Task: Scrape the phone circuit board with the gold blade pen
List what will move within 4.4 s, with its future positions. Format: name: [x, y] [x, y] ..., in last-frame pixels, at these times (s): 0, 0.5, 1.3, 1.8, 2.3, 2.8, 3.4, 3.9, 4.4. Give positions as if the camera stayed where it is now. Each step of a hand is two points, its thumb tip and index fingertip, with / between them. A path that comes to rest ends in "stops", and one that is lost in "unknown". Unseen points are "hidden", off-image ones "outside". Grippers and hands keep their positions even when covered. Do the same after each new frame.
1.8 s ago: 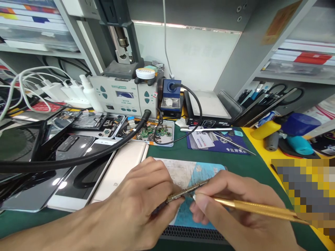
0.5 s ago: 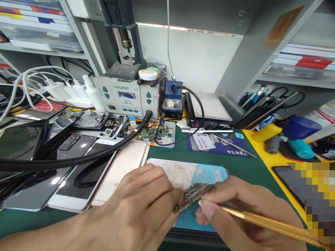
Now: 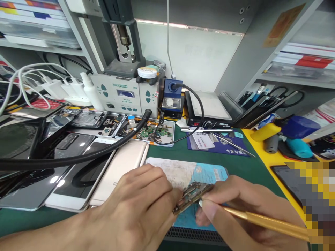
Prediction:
gold blade pen: hidden hidden [253, 215] [253, 211] [255, 211] [263, 216] [243, 195] [241, 194] [239, 194]
phone circuit board: [192, 197] [191, 196] [191, 195] [191, 196] [191, 195] [195, 214] [192, 211] [191, 209] [190, 208]
left hand: [173, 202]/[183, 197] [175, 202]/[180, 199] [174, 200]/[185, 199] [172, 199]/[183, 198] [173, 199]/[182, 198] [176, 202]/[183, 204] [177, 200]/[182, 202] [177, 195]/[182, 198] [176, 197]/[179, 201]

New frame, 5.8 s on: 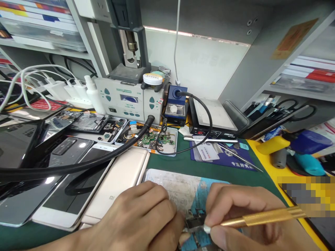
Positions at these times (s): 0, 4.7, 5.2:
gold blade pen: [251, 220] [228, 202] [247, 185]
phone circuit board: [195, 234] hidden [203, 232]
right hand: [204, 229]/[209, 239] [197, 244]/[202, 220] [216, 182]/[218, 202]

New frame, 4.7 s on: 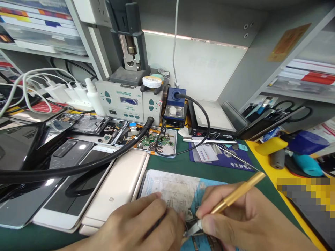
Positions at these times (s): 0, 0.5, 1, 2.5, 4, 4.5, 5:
gold blade pen: [226, 203] [244, 185] [274, 211] [249, 199] [242, 203] [244, 204] [245, 205]
phone circuit board: hidden [202, 233] [197, 217] [197, 221] [194, 221] [197, 221] [194, 223]
right hand: [195, 244]/[200, 221] [213, 183]/[217, 203] [210, 200]/[199, 179] [207, 202]/[203, 201] [204, 212]/[200, 212] unknown

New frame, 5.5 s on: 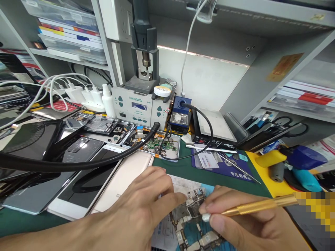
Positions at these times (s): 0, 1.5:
left hand: [180, 243]/[183, 211] [173, 238]/[182, 215]

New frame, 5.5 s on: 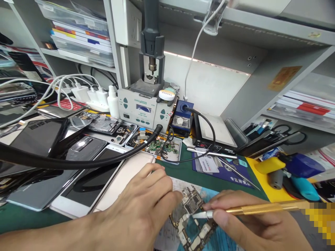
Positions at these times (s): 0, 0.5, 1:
phone circuit board: [192, 220] [183, 214] [191, 219]
left hand: [191, 238]/[184, 201] [195, 233]/[175, 203] [185, 236]/[191, 197]

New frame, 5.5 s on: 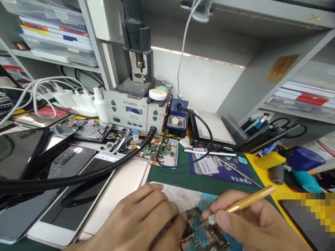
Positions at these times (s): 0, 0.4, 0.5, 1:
gold blade pen: hidden [242, 202] [239, 204] [255, 207]
phone circuit board: [199, 234] [196, 228] [195, 231] [189, 223]
left hand: [176, 220]/[185, 221] [181, 231]/[188, 225] [183, 239]/[190, 223] [177, 242]/[186, 200]

